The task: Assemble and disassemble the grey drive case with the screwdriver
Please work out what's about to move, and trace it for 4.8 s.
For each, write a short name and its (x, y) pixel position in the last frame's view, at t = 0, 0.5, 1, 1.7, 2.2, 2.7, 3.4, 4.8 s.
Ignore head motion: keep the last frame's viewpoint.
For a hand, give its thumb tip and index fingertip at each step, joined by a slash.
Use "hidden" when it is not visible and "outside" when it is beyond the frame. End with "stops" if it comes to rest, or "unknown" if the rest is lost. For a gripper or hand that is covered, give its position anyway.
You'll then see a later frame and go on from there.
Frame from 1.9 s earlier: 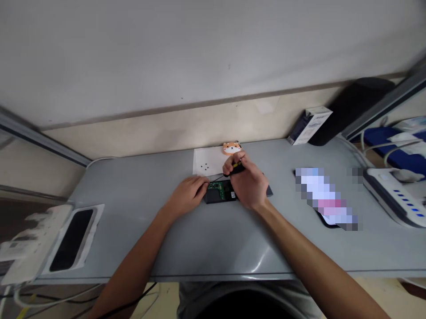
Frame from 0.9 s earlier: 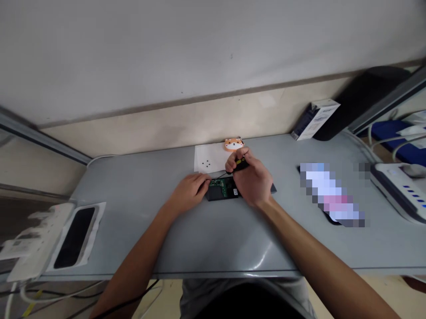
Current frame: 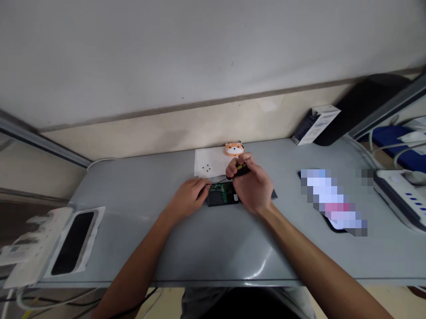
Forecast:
black and yellow screwdriver: (239, 170) (239, 172) (241, 171) (236, 174) (237, 175) (237, 176) (267, 161) (308, 154)
green circuit board: (224, 192) (224, 192) (224, 192) (224, 192) (224, 192) (224, 192) (224, 192) (251, 231)
left hand: (208, 187)/(212, 189) (208, 187)/(212, 189) (208, 187)/(213, 188) (208, 187)/(211, 188) (208, 186)/(211, 188) (208, 186)/(212, 187) (222, 165)/(223, 167) (254, 243)/(263, 218)
right hand: (245, 158)/(245, 167) (244, 159)/(245, 168) (246, 158)/(246, 169) (242, 163)/(242, 171) (242, 163)/(242, 171) (241, 164)/(243, 172) (285, 142)/(279, 155) (296, 144)/(296, 155)

